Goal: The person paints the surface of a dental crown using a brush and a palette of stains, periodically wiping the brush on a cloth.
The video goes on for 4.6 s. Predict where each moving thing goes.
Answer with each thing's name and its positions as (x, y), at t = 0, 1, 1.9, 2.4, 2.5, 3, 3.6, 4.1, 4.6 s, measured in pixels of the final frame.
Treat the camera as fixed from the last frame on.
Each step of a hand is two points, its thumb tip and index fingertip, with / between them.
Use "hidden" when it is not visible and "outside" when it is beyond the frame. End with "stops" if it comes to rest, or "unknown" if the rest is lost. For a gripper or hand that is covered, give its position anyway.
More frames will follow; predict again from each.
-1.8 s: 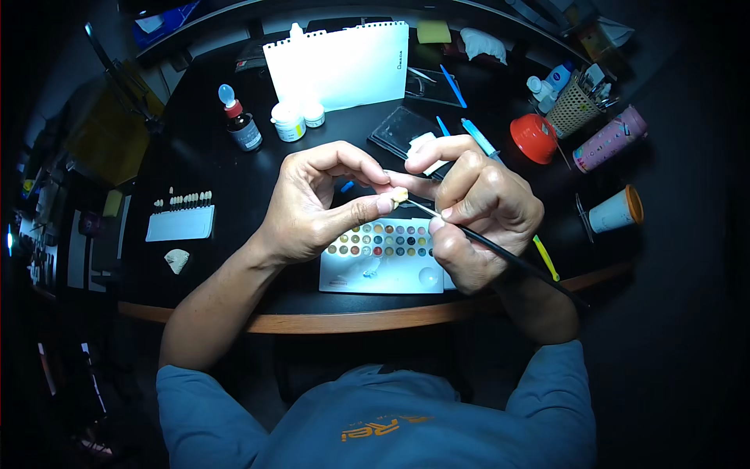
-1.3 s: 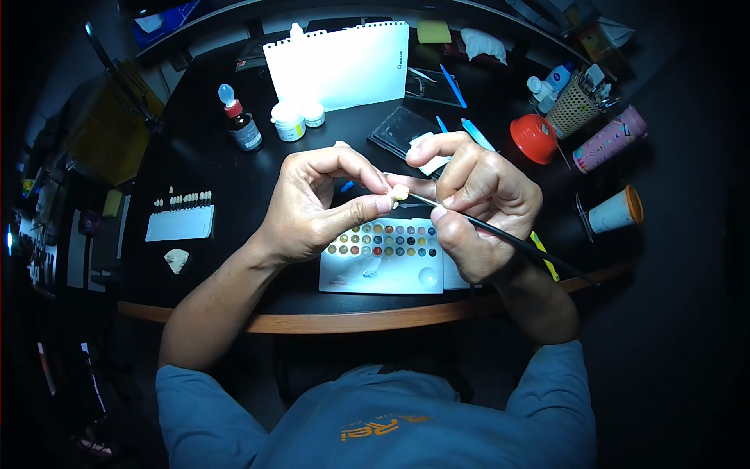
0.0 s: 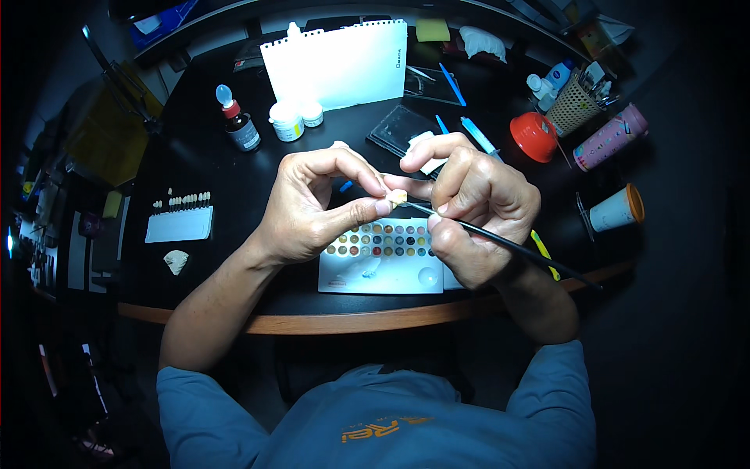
thin black stain brush: (502, 242) (511, 215) (505, 242) (502, 243) (503, 241) (502, 237) (502, 237) (508, 226) (504, 233)
left hand: (386, 213)/(379, 201) (384, 213)/(384, 201) (384, 212)/(383, 201) (385, 213)/(382, 202) (384, 211)/(383, 201) (383, 210)/(381, 197) (383, 210)/(381, 197) (381, 200)/(382, 192) (381, 198)/(387, 193)
right hand: (432, 227)/(455, 220) (441, 204)/(451, 205) (437, 212)/(446, 214) (430, 227)/(454, 217) (429, 227)/(451, 219) (432, 215)/(450, 213) (431, 215)/(451, 213) (450, 207)/(457, 208) (432, 224)/(446, 217)

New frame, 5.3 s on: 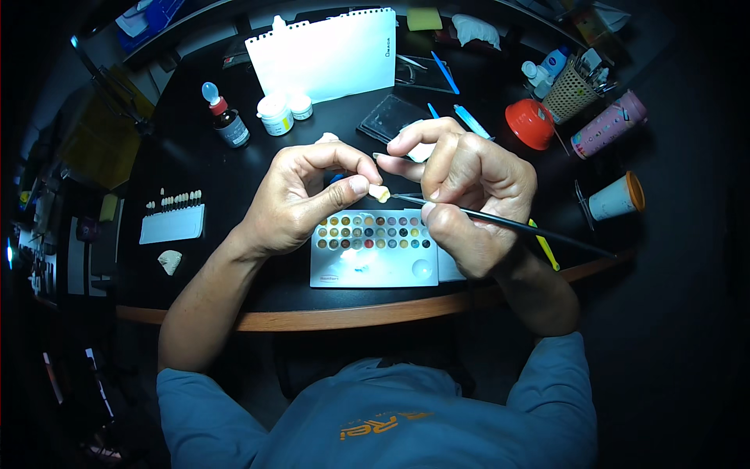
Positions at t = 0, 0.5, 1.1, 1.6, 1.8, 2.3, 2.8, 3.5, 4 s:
right hand: (427, 218)/(442, 210) (427, 202)/(439, 206) (423, 198)/(436, 204) (424, 199)/(436, 207) (426, 202)/(439, 208) stops

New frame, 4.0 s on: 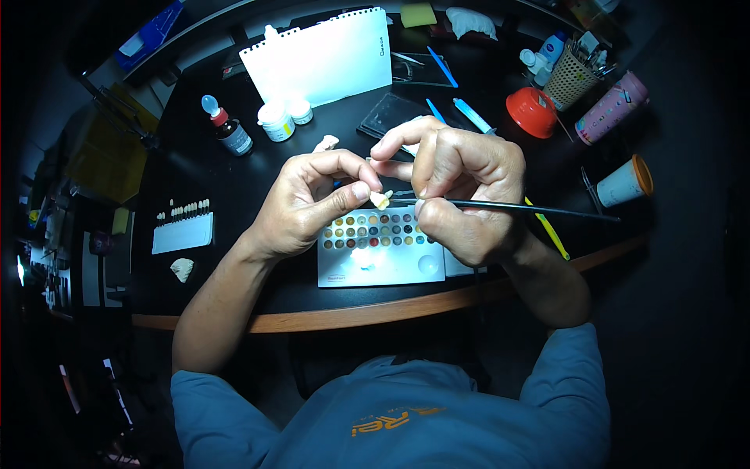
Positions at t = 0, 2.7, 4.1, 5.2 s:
dental crown: (380, 200) (381, 202) (375, 161) (345, 139)
thin black stain brush: (504, 206) (502, 212) (453, 202) (456, 140)
left hand: (368, 194)/(374, 193) (368, 195)/(375, 194) (360, 177)/(371, 161) (340, 150)/(342, 141)
right hand: (429, 198)/(442, 205) (420, 218)/(436, 211) (379, 175)/(394, 156) (398, 131)/(394, 132)

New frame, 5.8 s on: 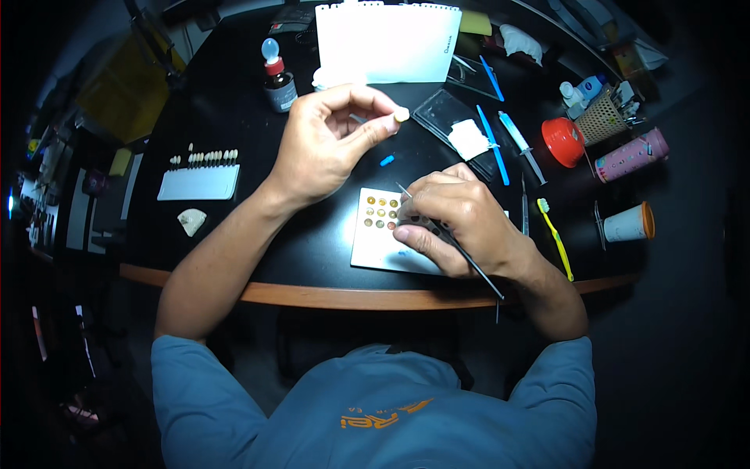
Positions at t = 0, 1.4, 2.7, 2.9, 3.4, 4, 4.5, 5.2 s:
dental crown: (401, 114) (425, 156) (420, 170) (419, 169) (420, 168) (421, 167) (417, 165) (418, 155)
thin black stain brush: (452, 240) (494, 235) (496, 261) (494, 260) (496, 259) (497, 259) (495, 255) (475, 259)
left hand: (393, 125)/(399, 115) (420, 165)/(418, 152) (416, 178)/(410, 163) (415, 178)/(409, 162) (415, 176)/(410, 162) (415, 177)/(409, 162) (412, 177)/(406, 162) (410, 171)/(407, 154)
right hand: (404, 236)/(417, 220) (455, 201)/(473, 195) (455, 201)/(476, 210) (454, 203)/(475, 212) (455, 202)/(475, 211) (454, 202)/(476, 210) (454, 199)/(477, 210) (443, 215)/(461, 217)

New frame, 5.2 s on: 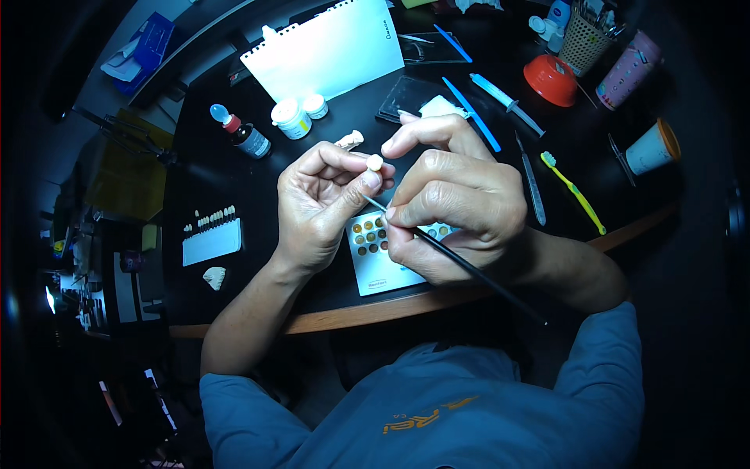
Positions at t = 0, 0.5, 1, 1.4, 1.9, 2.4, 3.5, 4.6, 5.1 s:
dental crown: (375, 163) (380, 167) (390, 171) (392, 174) (393, 175) (386, 165) (396, 177) (396, 176) (397, 188)
thin black stain brush: (455, 257) (500, 211) (512, 184) (510, 189) (509, 187) (469, 228) (501, 103) (488, 229) (505, 105)
left hand: (372, 182)/(363, 167) (376, 183)/(373, 163) (380, 183)/(383, 169) (382, 186)/(384, 173) (382, 187)/(385, 174) (378, 182)/(381, 167) (387, 190)/(392, 176) (387, 190)/(389, 179) (388, 197)/(391, 183)
right hand: (409, 219)/(423, 218) (422, 188)/(432, 182) (433, 176)/(447, 174) (429, 180)/(439, 179) (426, 180)/(441, 180) (413, 204)/(424, 200) (422, 155)/(416, 141) (395, 237)/(400, 214) (440, 155)/(431, 146)

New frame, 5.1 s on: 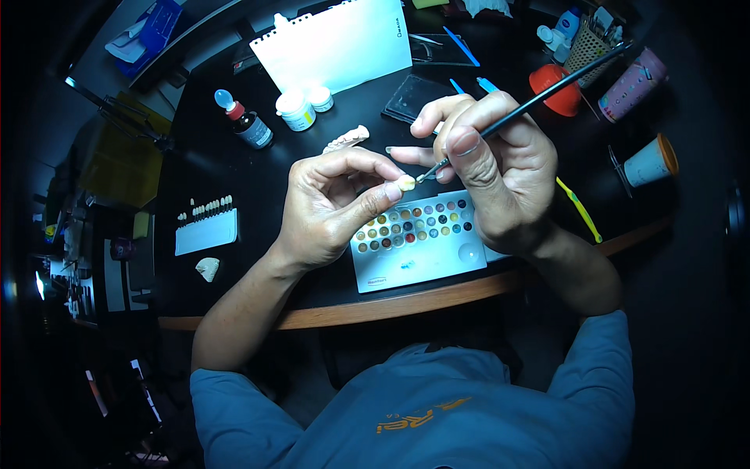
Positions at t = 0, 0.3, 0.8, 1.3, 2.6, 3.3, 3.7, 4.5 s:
dental crown: (405, 183) (407, 183) (406, 187) (407, 188) (405, 183) (388, 159) stops
thin black stain brush: (524, 108) (526, 110) (522, 109) (524, 108) (521, 102) (529, 141) (517, 165) (527, 149)
left hand: (396, 191)/(400, 178) (395, 194)/(398, 180) (399, 199)/(402, 186) (399, 199)/(404, 185) (394, 195)/(399, 184) (379, 172)/(382, 155) (383, 176)/(385, 159) (385, 176)/(388, 161)
right hand: (458, 151)/(448, 142) (446, 166)/(432, 145) (444, 161)/(437, 145) (448, 158)/(432, 141) (453, 136)/(444, 138) (476, 181)/(479, 176) (476, 198)/(482, 198) (483, 181)/(488, 183)

